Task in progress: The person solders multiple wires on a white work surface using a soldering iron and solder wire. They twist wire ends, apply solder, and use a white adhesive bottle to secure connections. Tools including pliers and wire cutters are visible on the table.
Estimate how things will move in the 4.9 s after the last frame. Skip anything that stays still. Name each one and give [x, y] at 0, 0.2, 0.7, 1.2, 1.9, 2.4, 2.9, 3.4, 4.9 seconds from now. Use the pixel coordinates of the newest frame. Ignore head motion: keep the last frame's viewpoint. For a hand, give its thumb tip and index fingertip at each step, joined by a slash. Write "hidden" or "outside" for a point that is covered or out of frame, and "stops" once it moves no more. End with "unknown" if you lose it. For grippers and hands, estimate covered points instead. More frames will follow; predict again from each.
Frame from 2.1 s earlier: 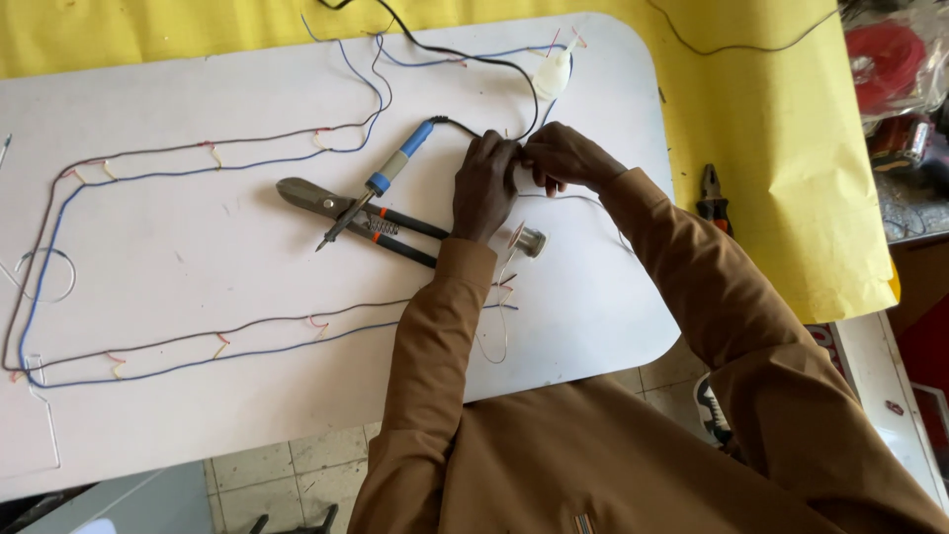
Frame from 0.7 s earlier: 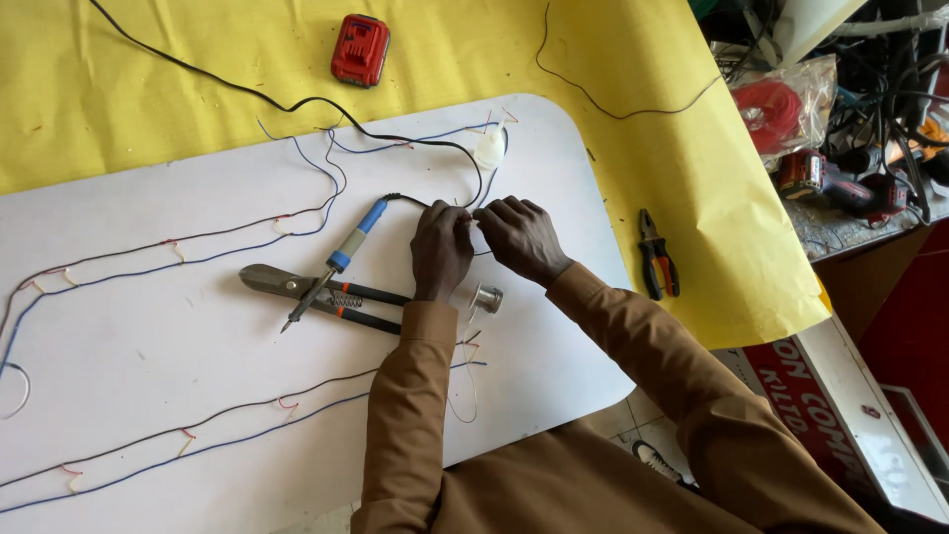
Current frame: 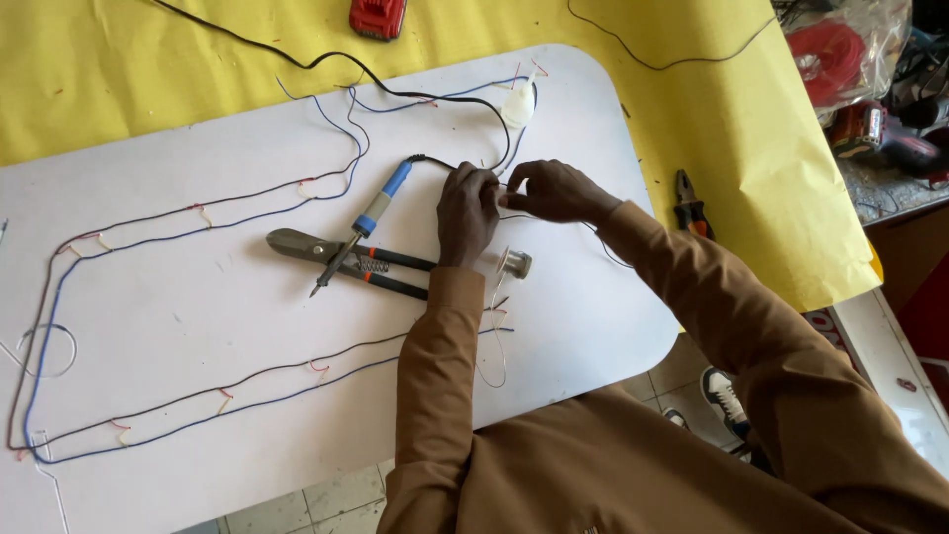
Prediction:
blue and grey soldering iron: [366, 223] [366, 223] [366, 223] [366, 223] [366, 223] [366, 223] [366, 223] [366, 223] [410, 173]
short thin black wire: [581, 224] [517, 216] [513, 221] [520, 212] [522, 221] [570, 202] stops
silver solder wire strand: [498, 344] [498, 344] [498, 344] [498, 344] [498, 344] [498, 344] [487, 318] [479, 353] [497, 326]
left hand: [495, 187]/[495, 183] [494, 187]/[493, 184] [496, 189]/[495, 186] [491, 187]/[493, 184] [496, 194]/[499, 189] [441, 264]/[434, 250] [345, 327]/[346, 323] [437, 376]/[435, 351] [448, 321]/[456, 319]
right hand: [509, 195]/[517, 188] [518, 182]/[516, 174] [507, 186]/[515, 193] [512, 171]/[512, 164] [510, 190]/[518, 195] [538, 244]/[532, 243] [415, 410]/[411, 399] [443, 362]/[440, 361] [440, 138]/[437, 160]

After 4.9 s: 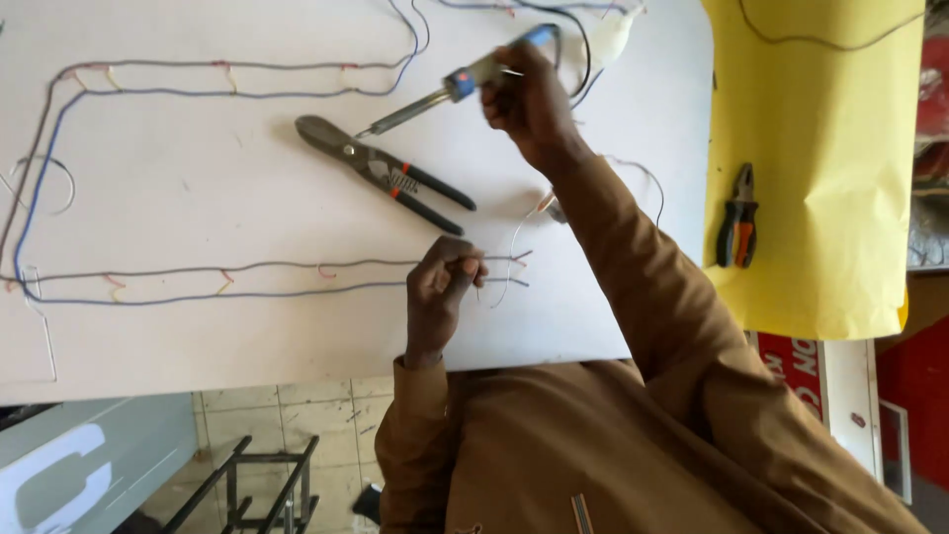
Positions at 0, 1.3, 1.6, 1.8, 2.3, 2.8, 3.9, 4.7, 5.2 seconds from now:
blue and grey soldering iron: [463, 83] [660, 128] stops
silver solder wire strand: [509, 270] [422, 186] [420, 186] [419, 186] stops
left hand: [471, 256]/[478, 255] [544, 129]/[543, 131] [545, 130]/[545, 133] [546, 128]/[546, 132] [544, 128]/[545, 132] [548, 123]/[547, 130] [550, 124]/[552, 131] [555, 121]/[557, 128] [551, 128]/[558, 129]
right hand: [507, 50]/[496, 75] [702, 132]/[684, 129] [704, 131]/[686, 129] [704, 131]/[685, 128] [703, 132]/[685, 128] [699, 132]/[683, 129] [708, 125]/[684, 131] stops

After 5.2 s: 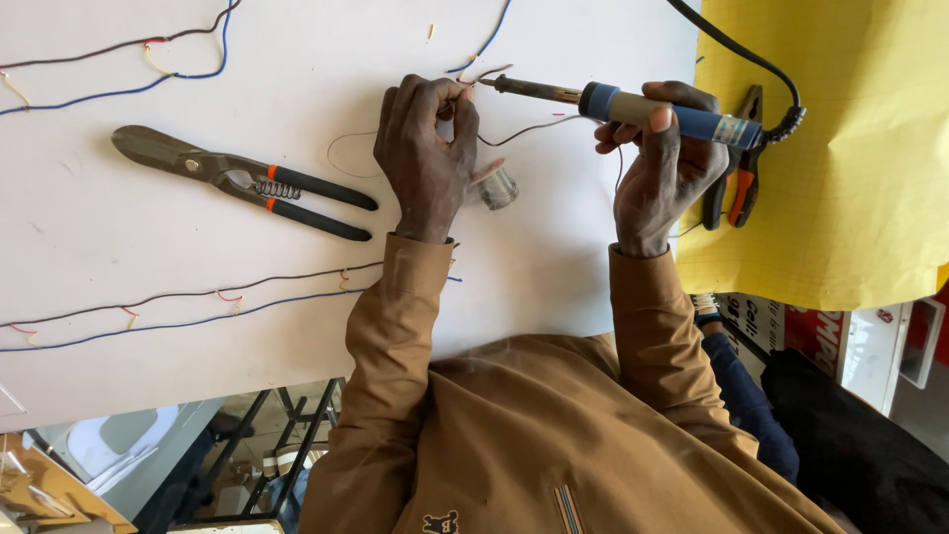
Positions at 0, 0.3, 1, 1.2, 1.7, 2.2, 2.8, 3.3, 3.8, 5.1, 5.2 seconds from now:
blue and grey soldering iron: [599, 101] [603, 101] [597, 101] [598, 101] [616, 97] [549, 59] [249, 108] stops
short thin black wire: [566, 119] [566, 119] [566, 119] [566, 119] [566, 119] [566, 119] [566, 119] [566, 119] [566, 119] [506, 60] [504, 50]
silver solder wire strand: [331, 151] [330, 152] [330, 154] [331, 155] [332, 156] [419, 178] [365, 210] [366, 211] [412, 216] [458, 223] [458, 223]
left hand: [457, 100]/[464, 103] [459, 95]/[462, 103] [459, 89]/[463, 99] [461, 89]/[462, 95] [460, 94]/[458, 107] [392, 193]/[397, 186] [374, 265]/[383, 257] [390, 264]/[399, 259] [371, 235]/[381, 226] [493, 102]/[476, 98] [490, 100]/[477, 83]
right hand: [664, 112]/[644, 101] [668, 112]/[647, 100] [660, 111]/[639, 101] [661, 113]/[638, 102] [690, 106]/[665, 95] [636, 44]/[586, 36] [230, 74]/[254, 97] [266, 113]/[281, 112] [348, 193]/[346, 183] [511, 77]/[501, 61] [528, 63]/[515, 51]

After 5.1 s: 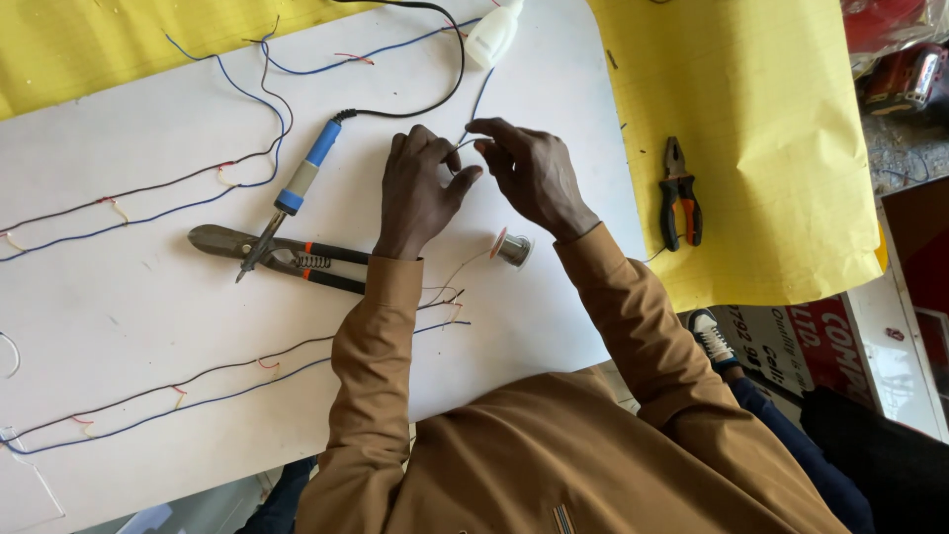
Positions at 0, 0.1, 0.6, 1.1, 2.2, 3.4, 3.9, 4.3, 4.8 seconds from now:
short thin black wire: [474, 141] [472, 135] [492, 145] [499, 118] [500, 114] [502, 112] [573, 152] [569, 146] [565, 145]
left hand: [469, 170]/[455, 168] [466, 170]/[455, 158] [449, 171]/[457, 165] [441, 175]/[459, 161] [436, 186]/[453, 177] [439, 184]/[451, 163] [440, 175]/[451, 167] [436, 170]/[451, 163] [429, 179]/[447, 169]
right hand: [477, 146]/[468, 136] [489, 136]/[478, 130] [519, 134]/[500, 133] [516, 105]/[517, 103] [515, 106]/[520, 103] [526, 103]/[516, 103] [491, 134]/[479, 144] [499, 132]/[473, 136] [490, 125]/[472, 132]

